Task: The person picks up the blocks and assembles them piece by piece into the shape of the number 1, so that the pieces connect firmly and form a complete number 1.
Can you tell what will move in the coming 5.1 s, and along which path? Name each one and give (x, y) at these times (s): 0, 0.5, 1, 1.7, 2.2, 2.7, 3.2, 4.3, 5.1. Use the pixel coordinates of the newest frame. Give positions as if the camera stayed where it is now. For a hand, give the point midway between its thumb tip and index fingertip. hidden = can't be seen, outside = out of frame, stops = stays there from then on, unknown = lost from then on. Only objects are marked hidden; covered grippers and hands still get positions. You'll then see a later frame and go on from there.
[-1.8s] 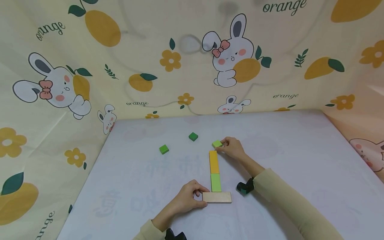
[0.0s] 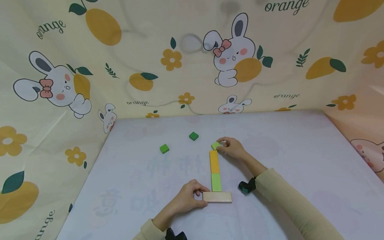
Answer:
left hand: (212, 198) (212, 198) (212, 198) (211, 195) (206, 174) (200, 152) (196, 140) stops
right hand: (221, 145) (222, 144) (224, 156) (225, 184) (223, 188) stops

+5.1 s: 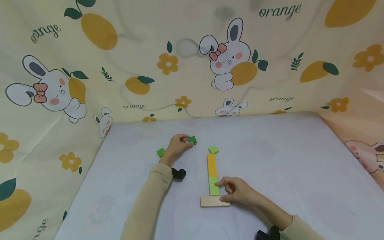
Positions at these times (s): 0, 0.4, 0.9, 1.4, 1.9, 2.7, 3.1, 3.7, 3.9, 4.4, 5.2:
dark green square block: (192, 140) (193, 141) (197, 143) (200, 146) (204, 149) (207, 151) stops
left hand: (195, 141) (196, 142) (200, 145) (203, 147) (207, 150) (209, 151) (208, 151) (204, 148) (202, 149) (195, 151) (176, 149)

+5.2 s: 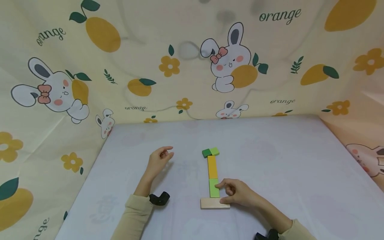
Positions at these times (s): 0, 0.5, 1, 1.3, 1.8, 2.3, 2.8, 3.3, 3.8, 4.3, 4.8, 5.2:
medium green square block: (162, 154) (162, 154) (162, 154) (162, 153) (162, 154) (163, 153) (170, 153) (176, 154) (182, 154) (188, 154) (193, 154) (196, 154)
left hand: (177, 151) (169, 152) (165, 153) (164, 154) (164, 155) (166, 155) (172, 155) (179, 156) (185, 156) (191, 156) (196, 156) (199, 155)

